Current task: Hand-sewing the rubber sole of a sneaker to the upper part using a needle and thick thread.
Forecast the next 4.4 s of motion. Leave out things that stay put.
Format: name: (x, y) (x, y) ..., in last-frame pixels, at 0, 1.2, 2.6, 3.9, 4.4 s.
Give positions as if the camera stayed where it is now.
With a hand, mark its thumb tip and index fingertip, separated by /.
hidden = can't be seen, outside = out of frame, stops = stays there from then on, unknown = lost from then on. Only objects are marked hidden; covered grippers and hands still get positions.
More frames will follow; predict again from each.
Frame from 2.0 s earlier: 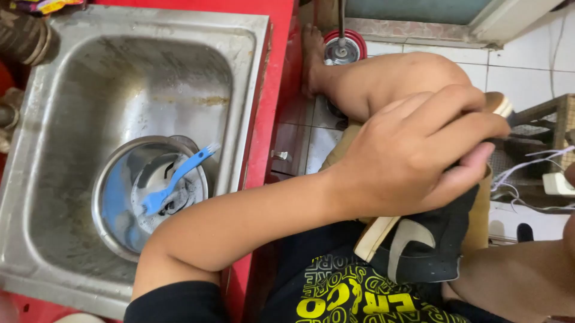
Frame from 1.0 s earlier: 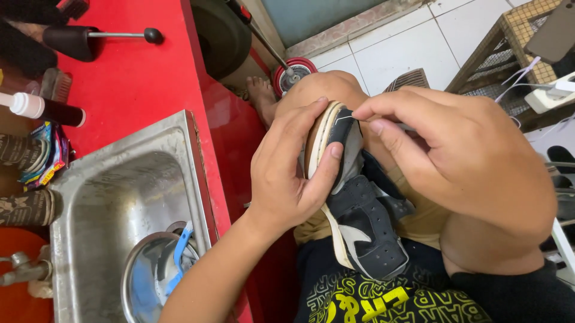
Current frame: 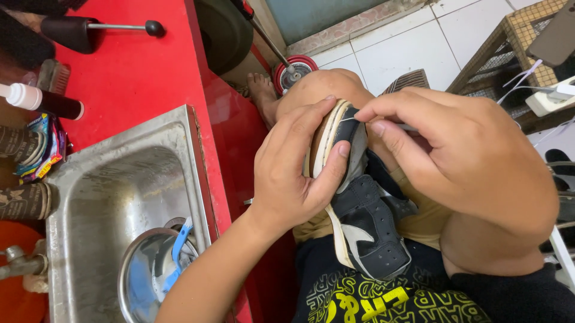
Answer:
thin metal hooked needle tool: (386, 124) (391, 118) (394, 115) stops
right hand: (383, 127)/(364, 116) (384, 119)/(368, 110) (384, 113)/(371, 104) (389, 111)/(374, 101) (389, 113)/(375, 106)

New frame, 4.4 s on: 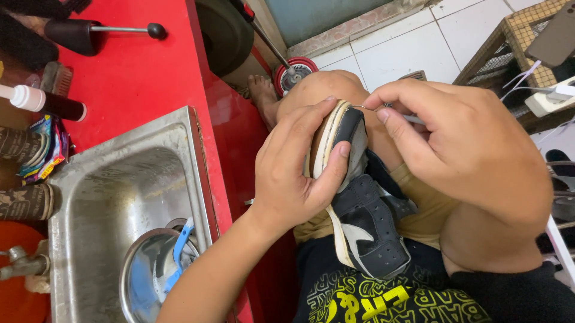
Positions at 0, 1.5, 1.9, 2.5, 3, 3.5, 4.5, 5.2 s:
thin metal hooked needle tool: (395, 113) (394, 118) (391, 119) (394, 115) (395, 112) (384, 109) (390, 106) (384, 103)
left hand: (342, 142)/(332, 104) (342, 142)/(333, 105) (343, 142)/(332, 104) (342, 142)/(331, 104) (343, 142)/(333, 103) (343, 142)/(333, 103) (349, 148)/(339, 110) (350, 152)/(338, 113)
right hand: (388, 114)/(374, 107) (385, 117)/(371, 107) (387, 119)/(366, 111) (388, 116)/(368, 110) (385, 114)/(370, 105) (364, 120)/(357, 108) (358, 118)/(358, 112) (360, 112)/(366, 116)

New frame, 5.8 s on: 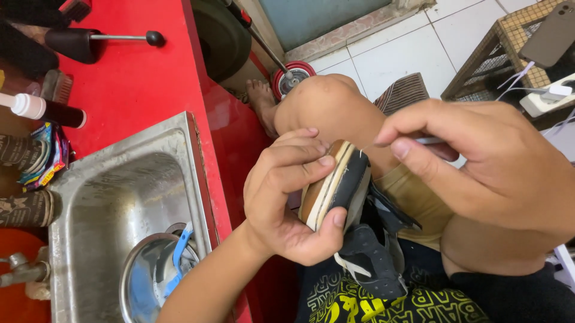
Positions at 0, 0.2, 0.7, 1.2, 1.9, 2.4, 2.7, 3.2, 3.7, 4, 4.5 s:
thin metal hooked needle tool: (409, 143) (404, 155) (396, 164) (398, 160) (397, 160) (395, 157) (395, 158) (395, 157) (395, 156) stops
left hand: (341, 211)/(325, 167) (341, 226)/(326, 181) (343, 227)/(328, 181) (342, 225)/(327, 180) (341, 221)/(326, 176) (340, 217)/(323, 173) (342, 216)/(325, 172) (342, 214)/(326, 170) (343, 213)/(327, 169) (343, 211)/(327, 168) (341, 208)/(325, 165)
right hand: (402, 146)/(383, 141) (398, 163)/(377, 157) (390, 172)/(370, 164) (390, 167)/(370, 161) (391, 168)/(371, 161) (390, 166)/(370, 156) (388, 166)/(369, 157) (388, 166)/(370, 158) (389, 163)/(370, 159) stops

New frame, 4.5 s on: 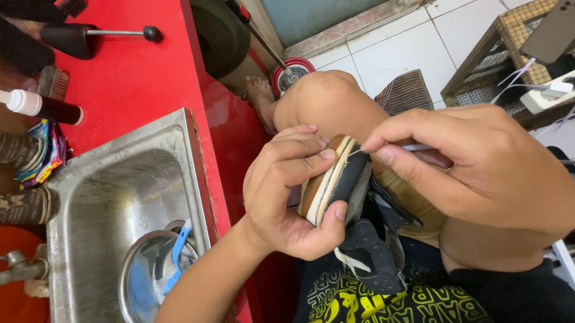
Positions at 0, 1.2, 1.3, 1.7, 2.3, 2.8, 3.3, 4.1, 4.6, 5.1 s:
black and grey sneaker with brown sole: (355, 207) (355, 205) (355, 205) (355, 203) (354, 199) (353, 198) (353, 199) (356, 203) (375, 218) (419, 232)
thin metal hooked needle tool: (394, 149) (395, 145) (395, 145) (396, 144) (396, 143) (395, 145) (393, 151) (388, 154) (434, 178) (489, 205)
left hand: (343, 204)/(326, 160) (343, 201)/(326, 158) (344, 200)/(326, 157) (344, 198)/(325, 156) (343, 193)/(324, 151) (342, 191)/(323, 149) (341, 193)/(323, 151) (346, 199)/(327, 155) (375, 210)/(354, 161) (426, 228)/(420, 172)
right hand: (391, 155)/(370, 151) (387, 153)/(369, 149) (387, 153)/(370, 149) (384, 153)/(370, 148) (384, 150)/(370, 147) (383, 152)/(369, 149) (374, 175)/(343, 134) (366, 163)/(356, 156) (406, 172)/(403, 177) (465, 195)/(479, 197)

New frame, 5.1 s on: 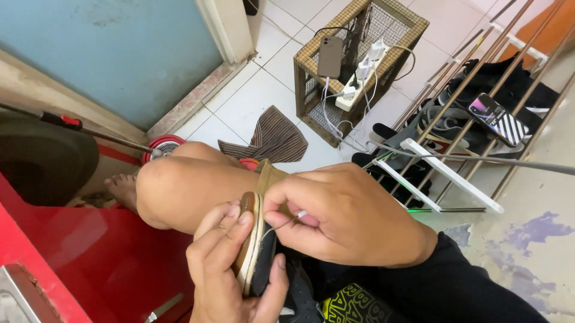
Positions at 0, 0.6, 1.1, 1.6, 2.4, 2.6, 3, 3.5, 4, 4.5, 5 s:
black and grey sneaker with brown sole: (268, 265) (261, 269) (228, 262) (188, 289) (180, 281) stops
thin metal hooked needle tool: (293, 219) (282, 222) hidden hidden (218, 240) stops
left hand: (278, 255)/(240, 219) (269, 258)/(231, 227) (229, 265)/(205, 193) (199, 319)/(193, 237) (188, 305)/(193, 240) stops
right hand: (277, 219)/(283, 218) (276, 230)/(279, 230) (236, 238)/(254, 247) (202, 228)/(202, 222) (221, 246)/(206, 254) stops

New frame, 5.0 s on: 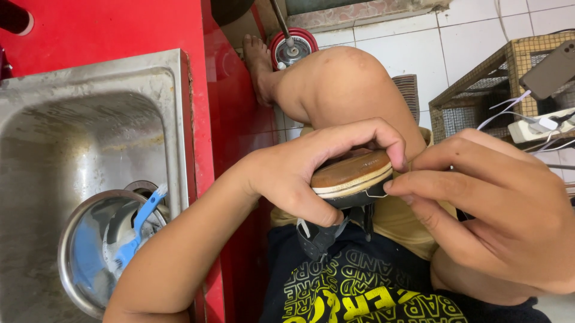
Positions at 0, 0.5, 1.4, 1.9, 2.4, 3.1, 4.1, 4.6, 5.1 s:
thin metal hooked needle tool: (415, 184) (414, 183) (419, 179) (415, 184) (419, 180) (415, 179) (420, 169) (416, 183) (423, 166)
right hand: (409, 188)/(390, 187) (408, 185)/(390, 186) (413, 182)/(396, 180) (408, 187)/(391, 189) (411, 182)/(395, 182) (409, 183)/(393, 183) (413, 170)/(399, 173) (407, 188)/(392, 187) (419, 164)/(402, 168)

